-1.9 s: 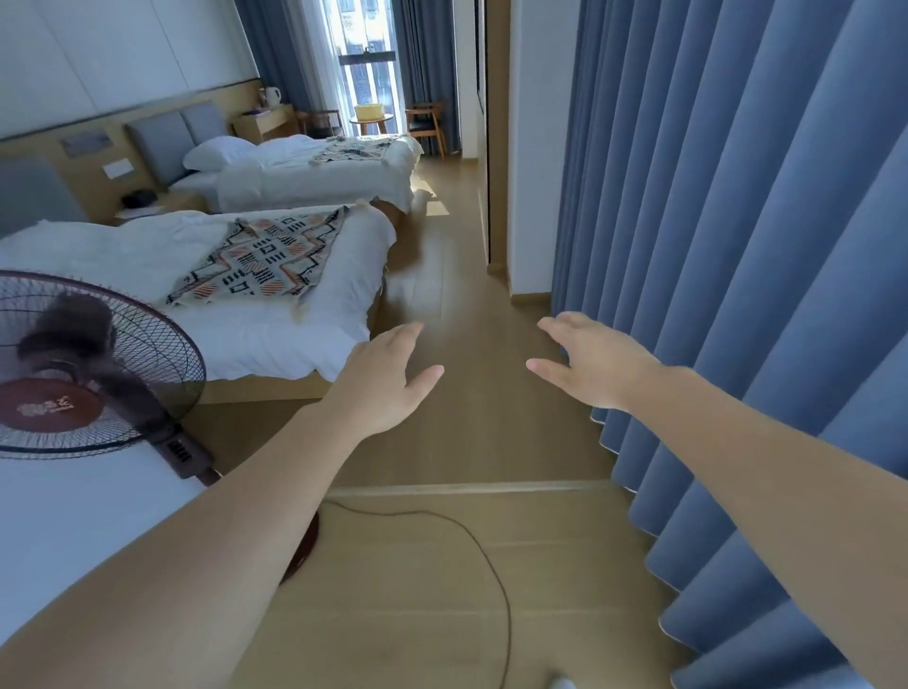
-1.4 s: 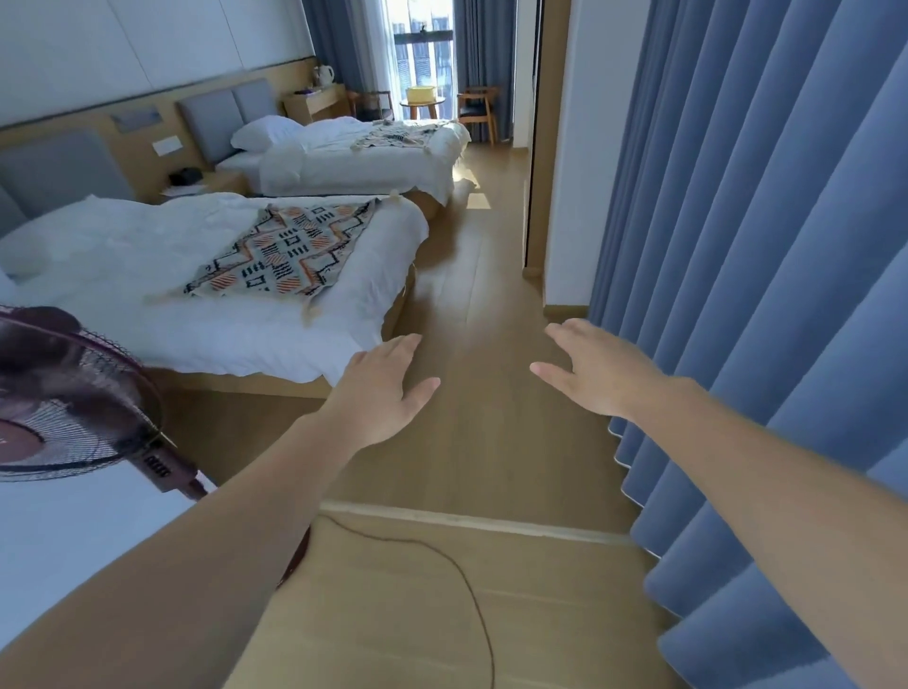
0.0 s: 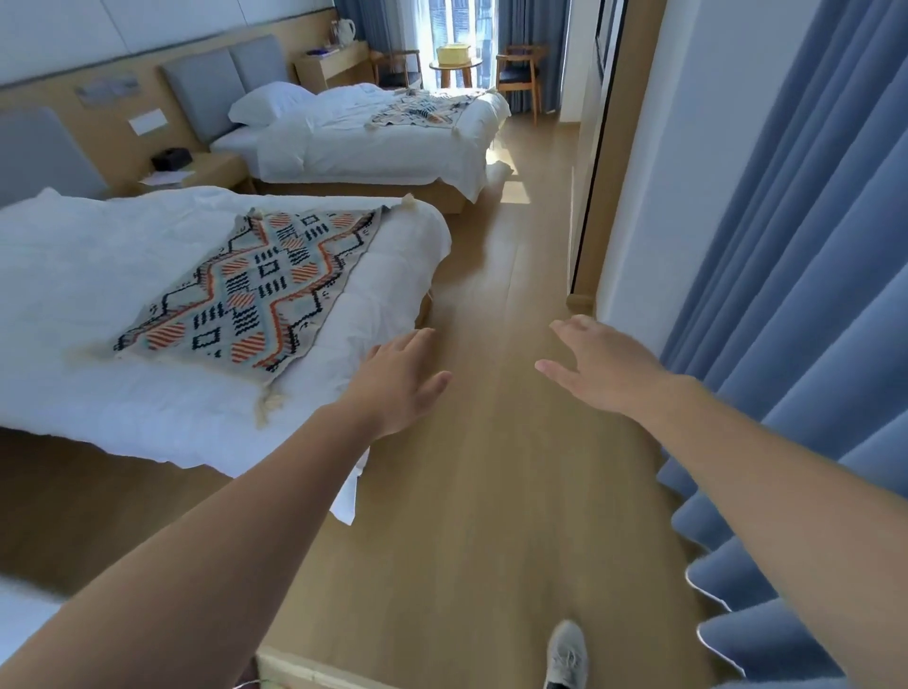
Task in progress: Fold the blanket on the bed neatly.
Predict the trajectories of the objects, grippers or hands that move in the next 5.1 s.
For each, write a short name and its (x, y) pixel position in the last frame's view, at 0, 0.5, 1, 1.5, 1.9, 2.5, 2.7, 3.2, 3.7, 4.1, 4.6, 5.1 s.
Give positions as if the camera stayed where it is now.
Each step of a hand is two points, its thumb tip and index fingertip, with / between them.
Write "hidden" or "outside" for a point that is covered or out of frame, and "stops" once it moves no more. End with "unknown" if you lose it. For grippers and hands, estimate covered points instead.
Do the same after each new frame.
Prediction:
left hand: (447, 372)/(430, 326) (462, 278)/(441, 253) (414, 212)/(397, 196) (392, 190)/(377, 178) (408, 163)/(391, 156) (384, 156)/(365, 154) (363, 157)/(344, 157) (312, 153)/(295, 153) (293, 160)/(275, 160) (291, 207)/(274, 209) (277, 230)/(261, 234) (278, 233)/(262, 235)
right hand: (538, 359)/(553, 324) (539, 255)/(544, 231) (471, 185)/(477, 172) (437, 165)/(442, 158) (441, 142)/(440, 137) (411, 130)/(405, 128) (392, 130)/(386, 129) (341, 130)/(335, 128) (311, 143)/(303, 143) (300, 184)/(293, 184) (274, 207)/(268, 206) (251, 211)/(246, 207)

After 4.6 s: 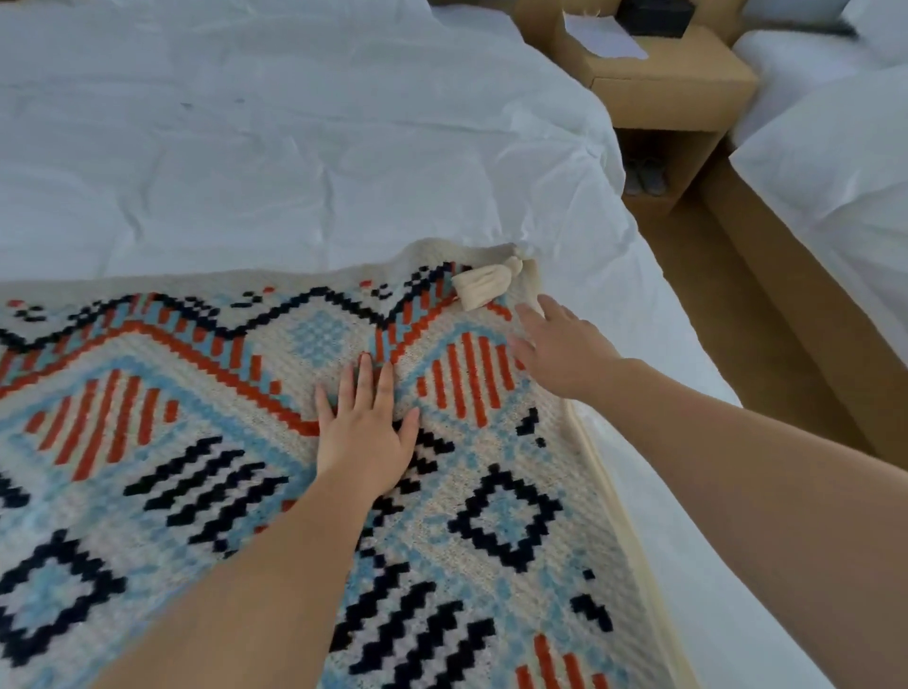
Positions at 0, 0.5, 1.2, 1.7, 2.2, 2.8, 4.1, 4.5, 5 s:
patterned knit blanket with tassels: (213, 526) (213, 526) (186, 542) (131, 559) (133, 620) outside outside outside outside
left hand: (416, 401)/(383, 355) (413, 404)/(383, 361) (396, 388)/(369, 348) (260, 362)/(289, 302) (169, 450)/(219, 431) outside outside outside outside
right hand: (507, 331)/(516, 300) (478, 260)/(498, 232) (556, 314)/(536, 317) (635, 340)/(602, 344) (658, 414)/(619, 413) (889, 664)/(814, 661) outside outside outside

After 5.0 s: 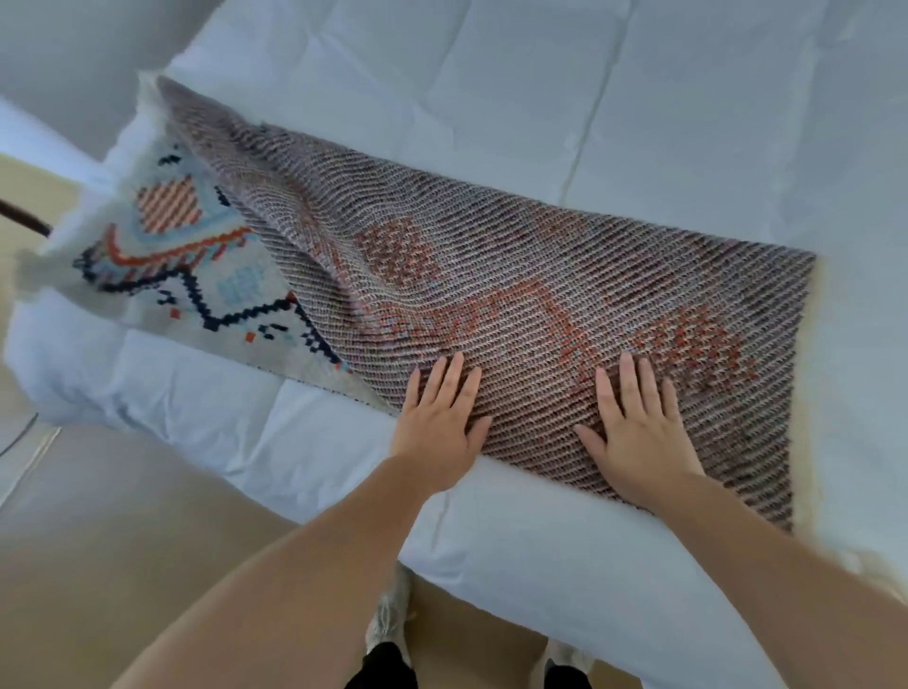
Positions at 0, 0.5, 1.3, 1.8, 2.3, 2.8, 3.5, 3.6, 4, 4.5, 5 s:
patterned knit blanket with tassels: (418, 291) (361, 272) (296, 231) (274, 231) (234, 210) (231, 226) (231, 241) (244, 247) (297, 264) (315, 277) (328, 277)
left hand: (485, 410)/(473, 361) (255, 360)/(257, 321) (171, 223)/(183, 193) (177, 179)/(198, 162) (176, 178)/(201, 161) (121, 222)/(135, 215) (31, 304)/(63, 287) (37, 312)/(72, 291) (150, 331)/(189, 291) (245, 351)/(265, 311) (262, 322)/(298, 288)
right hand: (581, 415)/(608, 365) (324, 360)/(356, 313) (208, 221)/(252, 214) (228, 203)/(238, 181) (186, 218)/(182, 207) (176, 272)/(153, 243) (173, 334)/(145, 314) (175, 341)/(152, 321) (248, 358)/(254, 321) (356, 380)/(372, 334) (322, 357)/(364, 325)

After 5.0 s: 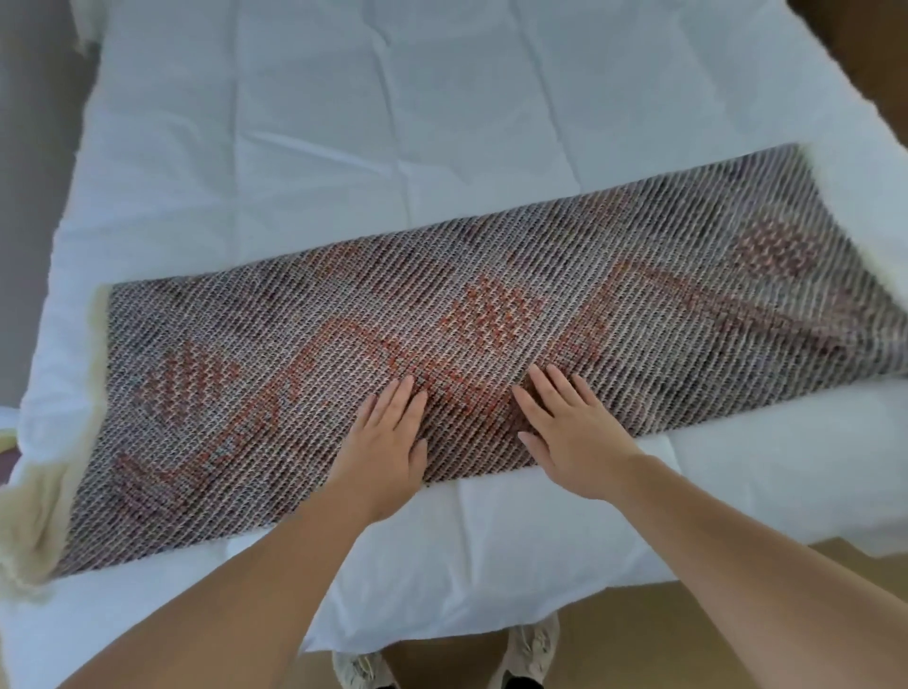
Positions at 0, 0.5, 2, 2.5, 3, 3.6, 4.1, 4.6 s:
patterned knit blanket with tassels: (461, 348) (439, 358) (657, 298) (682, 289) (845, 218) (723, 295) (461, 347) (324, 322)
left hand: (426, 430)/(421, 379) (424, 288)/(402, 247) outside outside outside outside (443, 616)/(462, 406) (44, 663)/(70, 431)
right hand: (519, 424)/(515, 376) (453, 282)/(462, 236) (843, 195)/(831, 164) (828, 158)/(816, 111) outside outside outside outside

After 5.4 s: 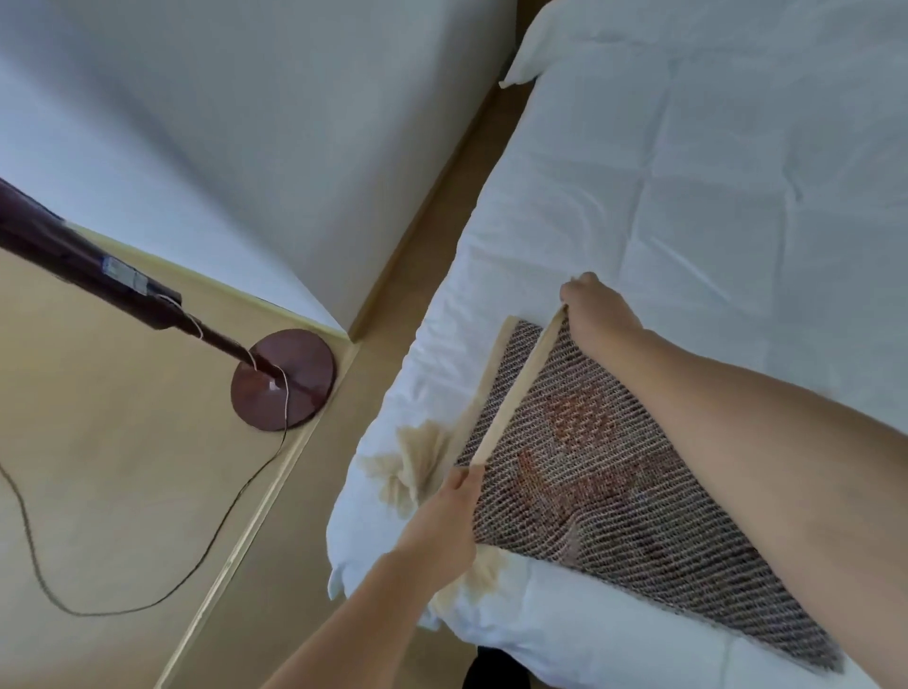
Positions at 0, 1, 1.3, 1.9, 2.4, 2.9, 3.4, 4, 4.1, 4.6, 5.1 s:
patterned knit blanket with tassels: (603, 490) (621, 468) (622, 464) (643, 474) (648, 479) (673, 484) (607, 465) (550, 451) (546, 450) stops
left hand: (453, 524)/(481, 459) (583, 474)/(563, 425) (679, 541)/(658, 483) (742, 577)/(741, 534) (840, 639)/(847, 592) (872, 617)/(854, 568) (734, 546)/(719, 492) (479, 489)/(492, 441) (465, 478)/(481, 437) (519, 418)/(506, 378) (521, 415)/(511, 375)
right hand: (585, 313)/(572, 312) (591, 379)/(615, 346) (728, 411)/(762, 380) (762, 585)/(788, 548) (851, 480)/(850, 456) (822, 409)/(801, 380) (652, 341)/(643, 336) (523, 336)/(518, 330) (514, 339)/(512, 331) (547, 373)/(573, 340) (535, 536)/(561, 498)

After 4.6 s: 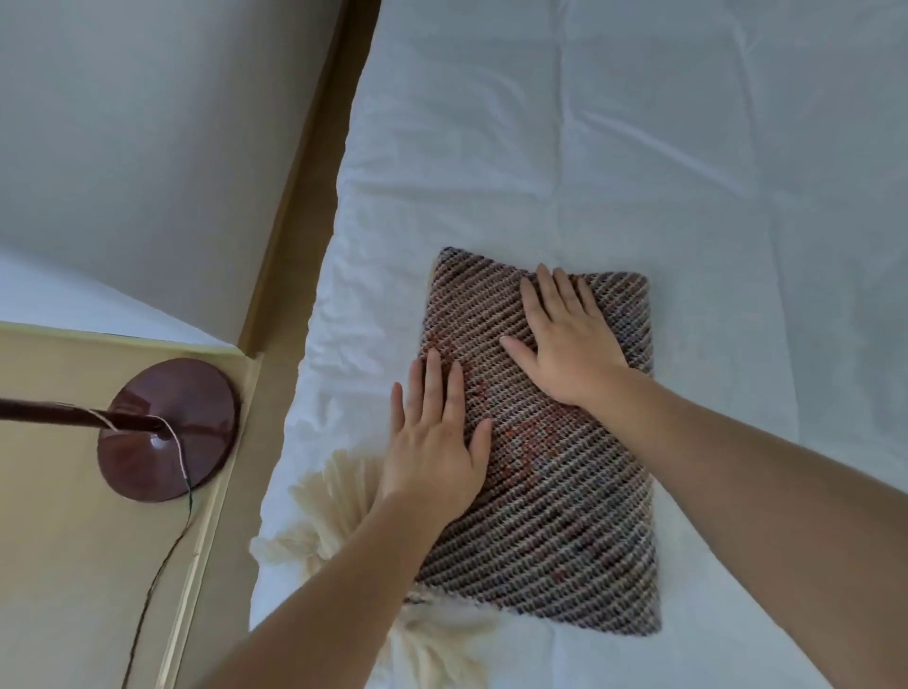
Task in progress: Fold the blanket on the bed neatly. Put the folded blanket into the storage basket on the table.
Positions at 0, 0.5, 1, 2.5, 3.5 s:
left hand: (485, 412)/(449, 356) (486, 405)/(455, 349) (460, 386)/(411, 392) unknown
right hand: (506, 333)/(529, 276) (554, 582)/(570, 504) (626, 433)/(660, 400) unknown

